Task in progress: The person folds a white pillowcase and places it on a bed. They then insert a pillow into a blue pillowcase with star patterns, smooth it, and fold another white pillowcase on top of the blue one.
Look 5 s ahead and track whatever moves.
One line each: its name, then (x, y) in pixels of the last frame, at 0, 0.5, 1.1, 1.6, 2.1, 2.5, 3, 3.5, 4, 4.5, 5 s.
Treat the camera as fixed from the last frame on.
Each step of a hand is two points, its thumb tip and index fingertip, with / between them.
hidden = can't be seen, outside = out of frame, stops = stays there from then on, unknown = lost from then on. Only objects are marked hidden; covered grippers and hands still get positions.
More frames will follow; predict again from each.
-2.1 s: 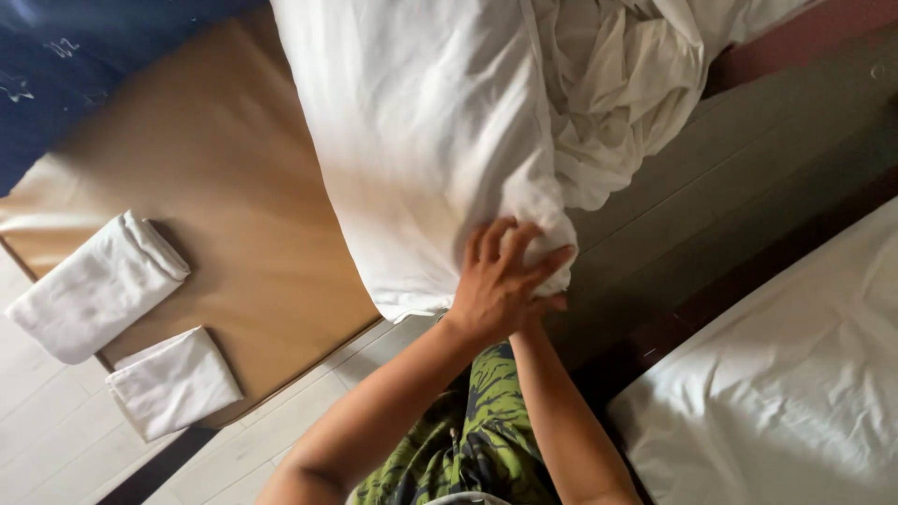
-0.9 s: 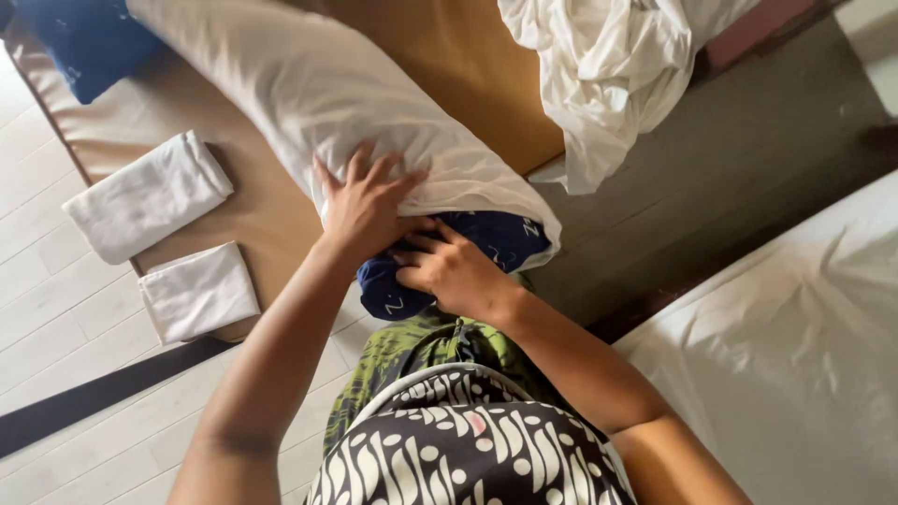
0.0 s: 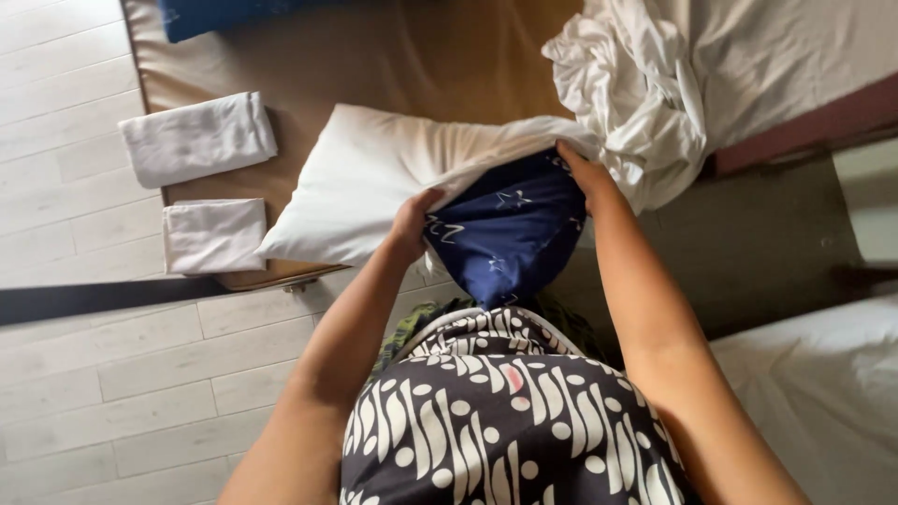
white pillowcase: (379, 168) (386, 91) (379, 121) (363, 109) (343, 64) (386, 167) (343, 126) (317, 133) (269, 92) (378, 175) (377, 151)
navy star-patterned pillow: (505, 224) (494, 213) (418, 217) (425, 208) (476, 171) (486, 249) (462, 216) (440, 220) (438, 163) (523, 259) (514, 258)
left hand: (436, 188)/(450, 193) (426, 171)/(377, 139) (327, 126)/(335, 118) (399, 127)/(381, 128) (317, 130)/(350, 114) (402, 241)/(404, 252) (397, 144)/(392, 131) (417, 162)/(407, 108) (318, 102)/(317, 82) (443, 226)/(446, 211) (440, 228)/(437, 190)
right hand: (554, 149)/(558, 155) (462, 122)/(469, 72) (453, 261)/(400, 232) (452, 274)/(402, 238) (550, 133)/(576, 87) (536, 214)/(555, 208) (486, 191)/(485, 166) (452, 255)/(443, 241) (485, 251)/(470, 229) (506, 194)/(500, 179) (513, 200)/(532, 222)

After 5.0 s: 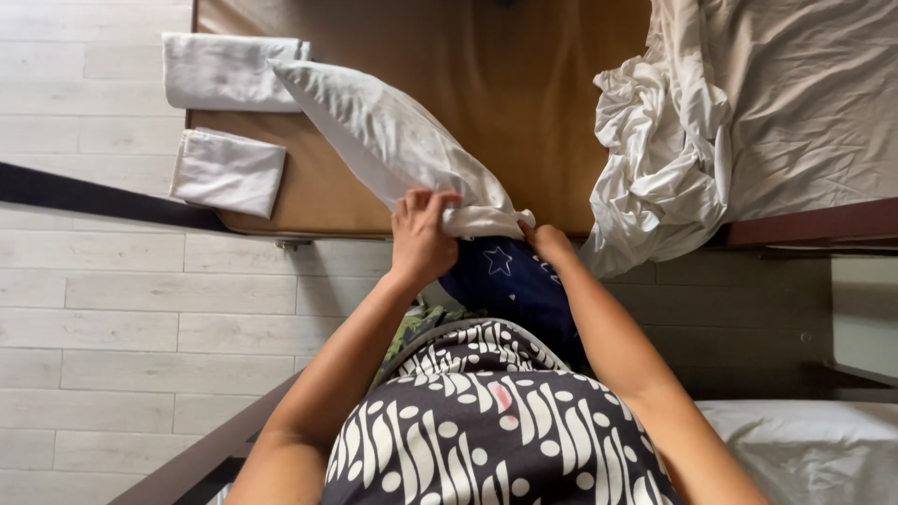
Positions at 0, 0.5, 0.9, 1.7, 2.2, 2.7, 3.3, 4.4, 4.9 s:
white pillowcase: (400, 140) (399, 164) (369, 166) (367, 134) (366, 135) (343, 126) (416, 114) (435, 94) (354, 107)
navy star-patterned pillow: (508, 278) (497, 258) (527, 226) (517, 255) (501, 268) (482, 250) (517, 238) (553, 241) (554, 247)
left hand: (445, 234)/(452, 197) (394, 205)/(383, 196) (441, 161)/(438, 140) (444, 180)/(447, 182) (467, 185)/(449, 165) (435, 169)/(411, 125) (416, 176)/(432, 164) (415, 125)/(400, 115) (446, 125)/(427, 108)
right hand: (518, 219)/(531, 245) (494, 226)/(519, 249) (456, 268)/(485, 288) (522, 247)/(552, 216) (485, 270)/(493, 253) (485, 290)/(495, 272) (578, 184)/(590, 186) (506, 247)/(536, 244) (479, 302)/(513, 300)

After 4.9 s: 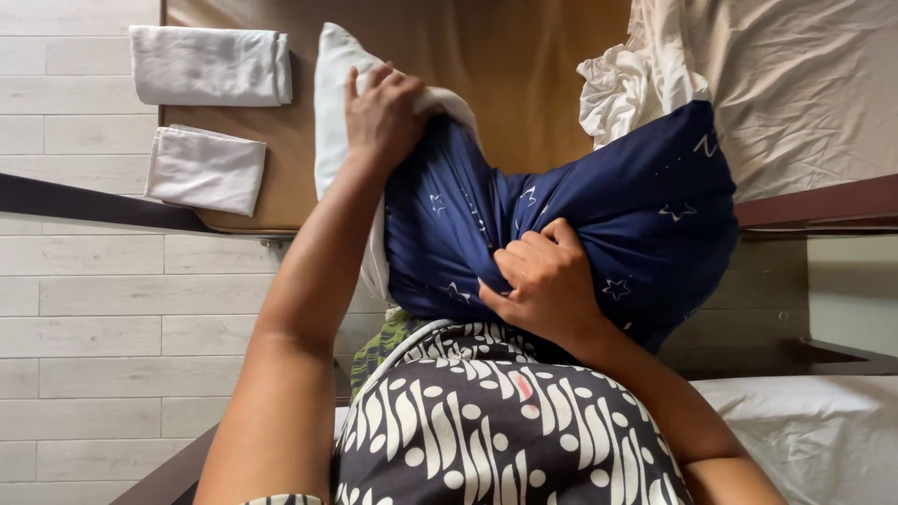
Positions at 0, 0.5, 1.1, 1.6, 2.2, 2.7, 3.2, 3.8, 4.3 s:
white pillowcase: (344, 91) (375, 95) (431, 130) (446, 125) (381, 132) (330, 175) (368, 216) (285, 111) (416, 176)
navy star-patterned pillow: (554, 224) (532, 206) (510, 261) (563, 254) (577, 242) (566, 231) (541, 191) (631, 189) (492, 152)
left hand: (438, 108)/(418, 92) (348, 88)/(363, 77) (384, 162)/(414, 143) (428, 181)/(422, 151) (455, 152)/(460, 97) (388, 97)/(386, 87) (307, 105)/(306, 93) (248, 120)/(291, 87) (392, 167)/(413, 141)
right hand: (481, 283)/(515, 279) (522, 277)/(542, 262) (541, 175)/(547, 188) (542, 183)/(552, 185) (496, 225)/(523, 227) (490, 268)/(517, 266) (567, 231)/(574, 242) (646, 133)/(649, 118) (536, 97)/(539, 90)

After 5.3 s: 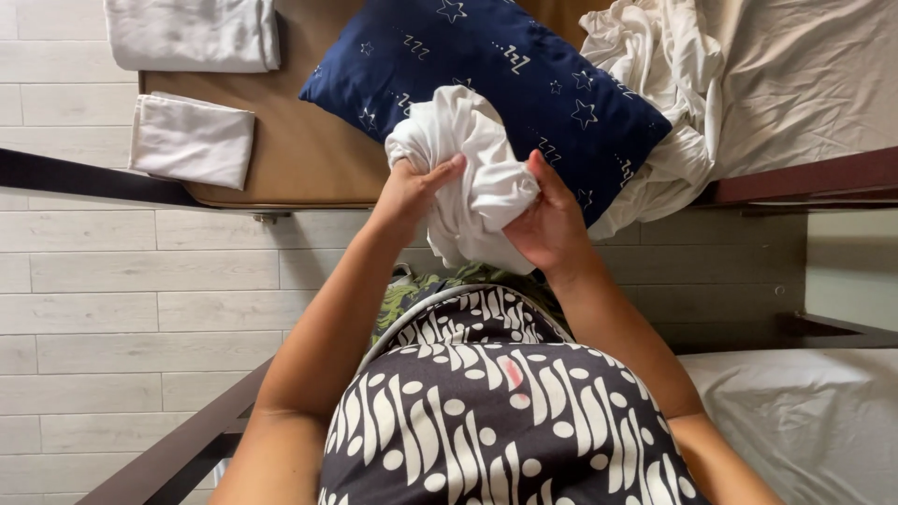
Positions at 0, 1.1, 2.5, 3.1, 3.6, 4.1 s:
white pillowcase: (470, 168) (467, 184) (465, 173) (464, 173) (441, 169) (515, 183)
left hand: (457, 161)/(457, 156) (452, 129)/(454, 135) (453, 148)/(461, 158) (452, 150)/(461, 161) (476, 206)/(510, 163) (409, 176)/(405, 156)
right hand: (536, 156)/(504, 166) (496, 177)/(489, 180) (508, 173)/(491, 165) (496, 180)/(502, 163) (520, 173)/(508, 169) (698, 130)/(697, 122)

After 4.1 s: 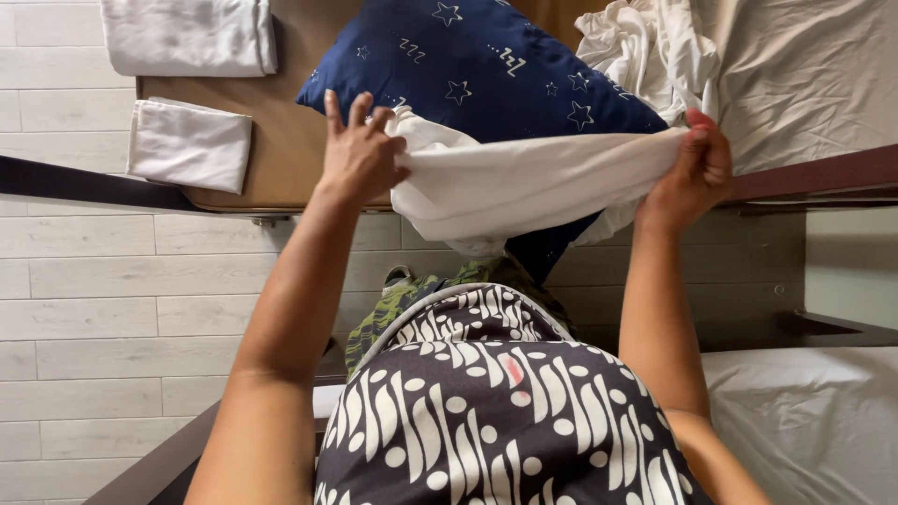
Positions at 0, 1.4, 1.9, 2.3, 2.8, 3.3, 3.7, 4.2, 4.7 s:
white pillowcase: (512, 182) (489, 185) (492, 190) (518, 180) (487, 204) (521, 174) (498, 157) (491, 180) (503, 179)
left hand: (406, 176)/(402, 156) (481, 136)/(481, 149) (501, 154)/(503, 132) (422, 181)/(413, 175) (458, 171)/(462, 155) (405, 166)/(405, 155) (446, 142)/(446, 133) (437, 125)/(451, 142) (477, 163)/(481, 157)
right hand: (695, 128)/(694, 119) (519, 162)/(527, 151) (516, 145)/(520, 147) (632, 113)/(642, 120) (503, 157)/(512, 165) (649, 93)/(646, 112) (537, 130)/(578, 73) (489, 147)/(493, 136) (512, 143)/(510, 136)

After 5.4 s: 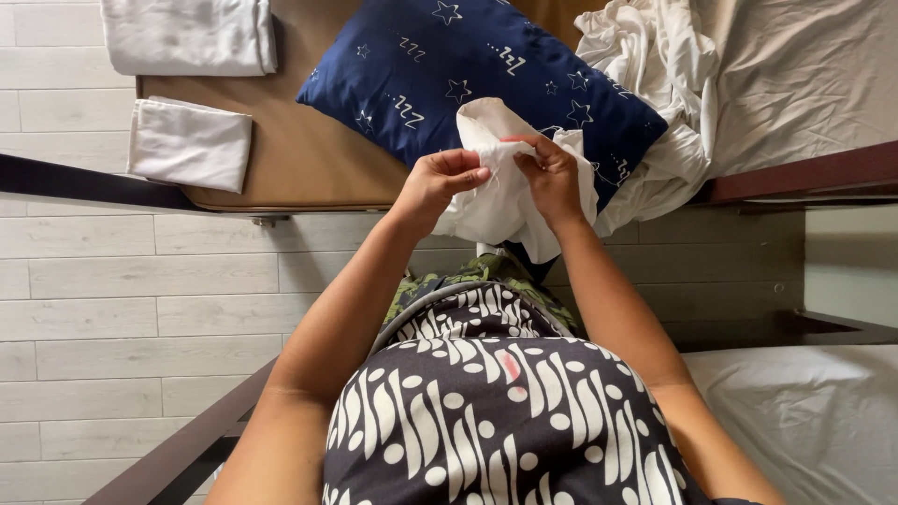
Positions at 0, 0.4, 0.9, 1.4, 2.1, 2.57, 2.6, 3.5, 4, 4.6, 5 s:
white pillowcase: (502, 185) (499, 188) (486, 181) (478, 152) (493, 148) (464, 153) (469, 153) (481, 180) (480, 189) (495, 190) (494, 191)
left hand: (483, 169)/(485, 158) (477, 164)/(483, 159) (449, 97)/(470, 106) (379, 70)/(394, 61) (372, 83)/(400, 73) (434, 139)/(429, 116) (448, 161)/(434, 126) (434, 176)/(428, 130) (412, 144)/(424, 161) (477, 190)/(485, 173) (482, 205)/(490, 195)
right hand: (511, 153)/(506, 141) (504, 153)/(501, 157) (478, 149)/(505, 119) (528, 169)/(534, 160) (437, 184)/(455, 150) (493, 149)/(483, 153) (499, 146)/(488, 151) (485, 167)/(484, 185) (540, 162)/(542, 171) (480, 179)/(494, 191) (496, 186)/(503, 199)

